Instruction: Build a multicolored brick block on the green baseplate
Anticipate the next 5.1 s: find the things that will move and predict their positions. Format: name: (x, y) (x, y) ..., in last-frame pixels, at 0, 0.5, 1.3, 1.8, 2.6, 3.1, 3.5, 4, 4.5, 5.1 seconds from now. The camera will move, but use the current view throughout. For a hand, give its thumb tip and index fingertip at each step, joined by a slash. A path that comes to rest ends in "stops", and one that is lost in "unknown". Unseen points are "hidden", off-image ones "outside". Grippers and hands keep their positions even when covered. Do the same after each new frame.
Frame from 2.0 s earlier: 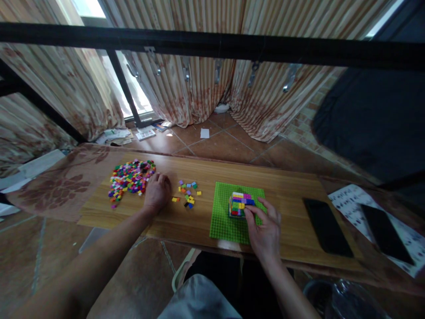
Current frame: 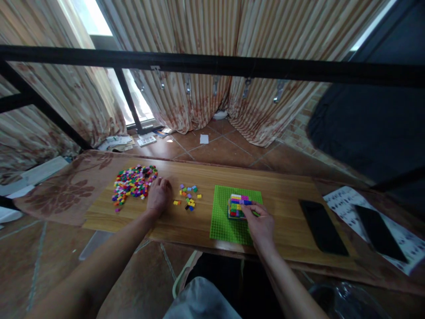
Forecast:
dark blue brick: (191, 208) (191, 208) (192, 209) hidden hidden (249, 213) (244, 207) stops
right hand: (244, 204)/(243, 208) (236, 240)/(232, 242) (195, 214)/(191, 211) (193, 213)/(191, 218) (204, 225)/(199, 224) (250, 217)/(246, 210) (247, 210)/(241, 203) (248, 209)/(245, 203) (247, 208)/(243, 205) (245, 209)/(239, 209)

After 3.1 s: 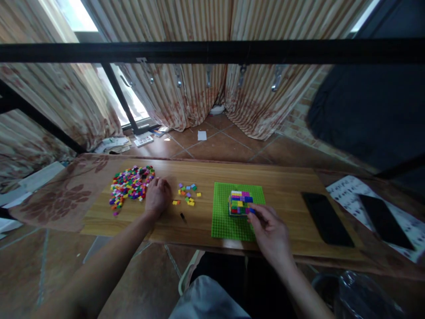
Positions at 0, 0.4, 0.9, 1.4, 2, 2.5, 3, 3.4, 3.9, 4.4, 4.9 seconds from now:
dark blue brick: (250, 210) (245, 204) stops
teal green brick: (194, 187) (194, 187) (194, 187) (194, 187) (194, 187) (194, 187) (194, 187) (194, 187) (194, 187) (195, 188) (207, 205)
right hand: (251, 214)/(247, 207) (247, 206)/(241, 200) (249, 206)/(245, 199) (248, 205)/(243, 202) (246, 206)/(240, 206) (258, 211)/(253, 209) (207, 226)/(200, 226) (199, 203)/(195, 201) (195, 188)/(196, 186) (194, 191)/(195, 190) (209, 209)/(204, 203)

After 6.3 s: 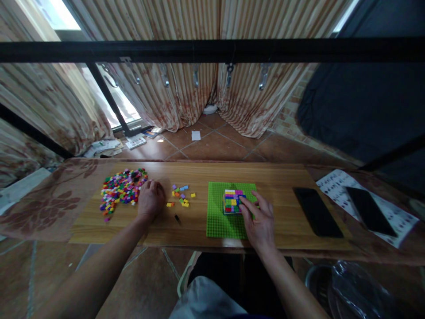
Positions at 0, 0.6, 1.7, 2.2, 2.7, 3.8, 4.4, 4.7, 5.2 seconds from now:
yellow brick: (186, 201) (186, 201) (186, 201) (186, 201) (186, 201) (185, 201) (251, 205) (243, 201) (242, 201)
right hand: (243, 206)/(240, 199) (247, 212)/(244, 203) (248, 211)/(245, 200) (216, 226)/(208, 219) (189, 212)/(186, 208) (186, 203)/(184, 206) (255, 207)/(251, 205) (247, 203)/(243, 202) (244, 202)/(245, 197)

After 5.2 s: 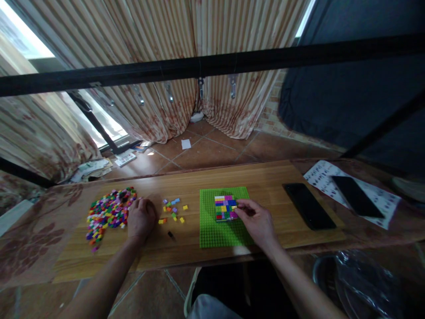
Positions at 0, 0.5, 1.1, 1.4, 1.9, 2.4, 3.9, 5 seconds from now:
yellow brick: (182, 220) (182, 220) (182, 220) (182, 220) (182, 220) (182, 220) (184, 225) (235, 209)
right hand: (236, 208)/(236, 203) (235, 204)/(235, 202) (232, 203)/(233, 201) (232, 204)/(233, 202) (238, 198)/(237, 201) (230, 200)/(231, 198) (183, 227)/(181, 231) (237, 211)/(233, 211)

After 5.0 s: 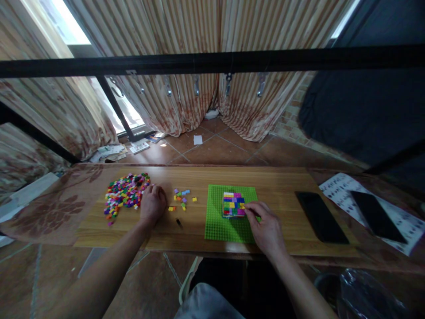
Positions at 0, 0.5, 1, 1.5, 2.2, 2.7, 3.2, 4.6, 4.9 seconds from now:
small bunch of mixed-color bricks: (183, 197) (183, 197) (183, 197) (183, 197) (183, 197) (183, 197) (183, 197) (178, 208) (179, 210)
right hand: (247, 209)/(242, 209) (246, 209)/(243, 209) (244, 208)/(246, 205) (241, 207)/(245, 203) (241, 207)/(245, 207) (246, 197)/(244, 199) (244, 199)/(244, 197) (167, 204)/(169, 194) (171, 213)/(170, 209)

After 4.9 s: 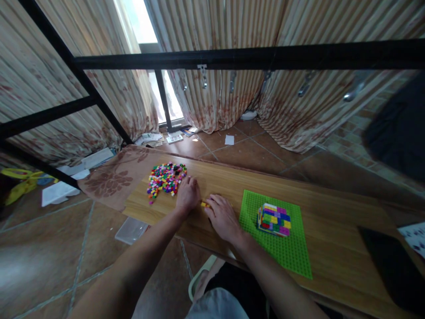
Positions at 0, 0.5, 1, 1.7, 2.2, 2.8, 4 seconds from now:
black brick: (211, 219) (211, 219) (209, 222) (218, 221) (247, 230) (301, 239) (288, 227)
right hand: (206, 208)/(204, 203) (229, 215)/(222, 207) (210, 222)/(206, 219) (215, 223)/(214, 224) (253, 234)/(248, 222) (304, 245)/(300, 237) (292, 233)/(288, 227)

